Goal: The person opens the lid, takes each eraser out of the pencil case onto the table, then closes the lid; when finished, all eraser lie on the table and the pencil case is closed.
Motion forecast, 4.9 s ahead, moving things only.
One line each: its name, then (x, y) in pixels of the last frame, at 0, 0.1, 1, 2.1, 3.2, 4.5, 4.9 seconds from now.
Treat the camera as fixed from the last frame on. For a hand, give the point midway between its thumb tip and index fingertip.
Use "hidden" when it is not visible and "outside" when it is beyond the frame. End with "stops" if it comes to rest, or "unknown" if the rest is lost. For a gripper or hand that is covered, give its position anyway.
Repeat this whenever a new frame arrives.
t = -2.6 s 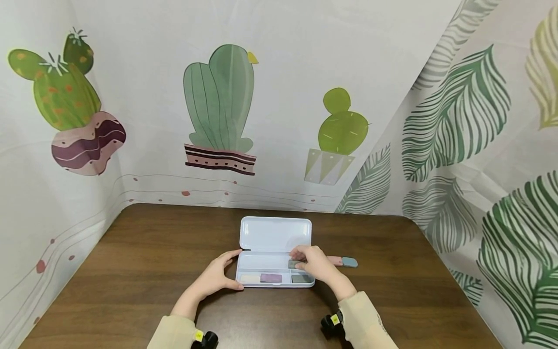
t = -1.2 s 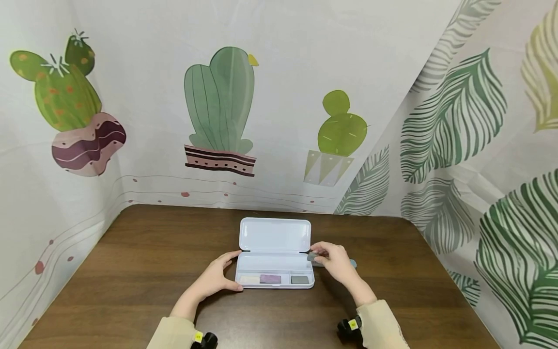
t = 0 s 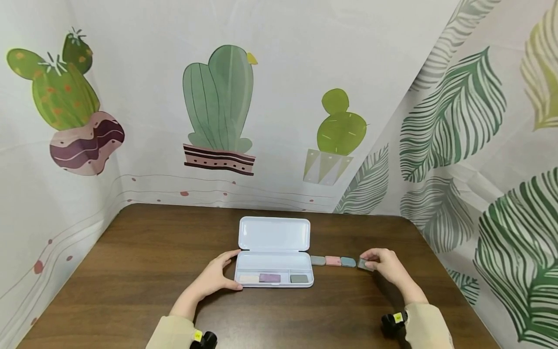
right hand: (365, 262) (364, 263) (361, 260) (348, 251) (260, 272) (247, 278) (248, 276)

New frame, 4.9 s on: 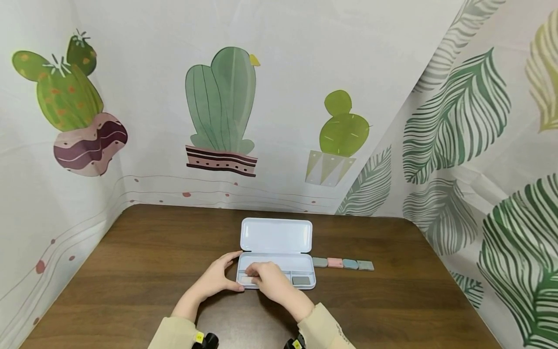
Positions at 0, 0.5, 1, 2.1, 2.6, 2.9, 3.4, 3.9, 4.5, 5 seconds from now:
white eraser: (248, 280) (249, 280) (249, 279) (305, 258) (324, 267) (326, 274) stops
right hand: (250, 278) (249, 279) (250, 278) (306, 255) (325, 264) (327, 271) (325, 273) (323, 271) (323, 271) (311, 264)

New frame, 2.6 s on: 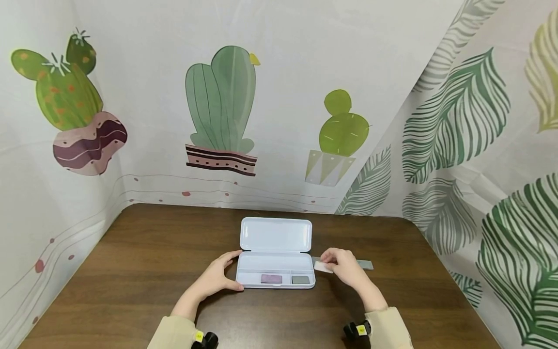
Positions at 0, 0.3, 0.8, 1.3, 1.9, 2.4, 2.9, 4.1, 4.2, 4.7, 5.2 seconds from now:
right hand: (325, 264) (326, 270) (324, 272) (322, 271) (323, 270) (311, 263) (283, 272) (270, 279) stops

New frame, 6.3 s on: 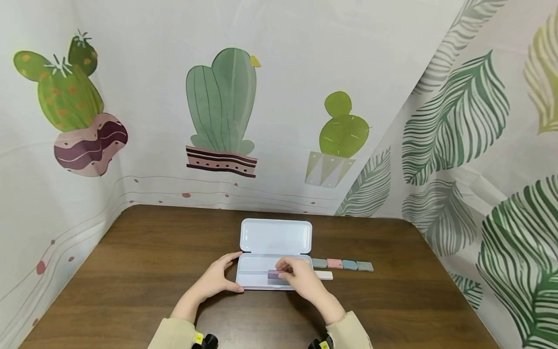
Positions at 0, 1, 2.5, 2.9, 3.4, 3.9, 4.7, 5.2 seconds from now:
purple eraser: (276, 275) (334, 266) (340, 275) stops
right hand: (278, 273) (339, 265) (343, 272) (343, 272) (342, 272) (342, 271) (331, 268) (314, 271)

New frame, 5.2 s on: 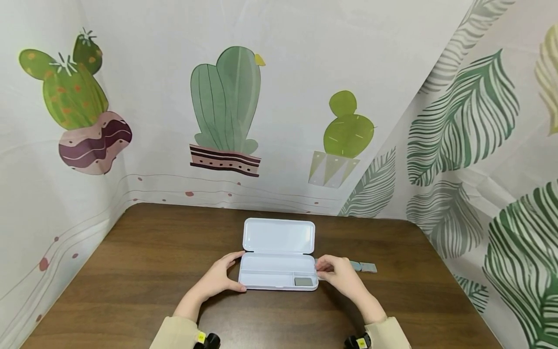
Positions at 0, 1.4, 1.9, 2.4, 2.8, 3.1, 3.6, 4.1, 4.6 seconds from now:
gray-green eraser: (303, 281) (300, 282) (300, 281) (300, 281) (300, 281) (299, 282) (299, 282) (300, 281) (325, 270)
right hand: (317, 271) (302, 281) (302, 282) (302, 281) (302, 282) (302, 282) (302, 281) (302, 279) (326, 268)

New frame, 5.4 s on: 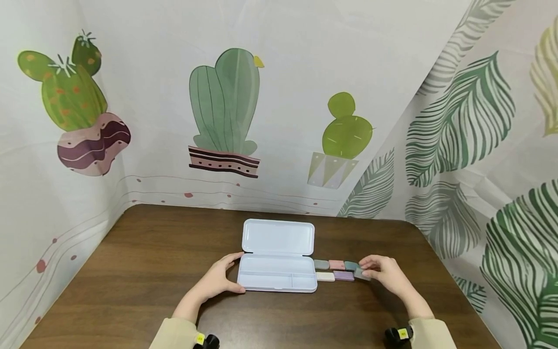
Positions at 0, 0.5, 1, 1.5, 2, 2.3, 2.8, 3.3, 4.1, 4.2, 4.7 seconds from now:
right hand: (362, 270) (363, 274) (361, 273) (362, 273) (361, 273) (361, 273) (354, 265) (337, 249) (313, 230) (311, 230) (313, 235)

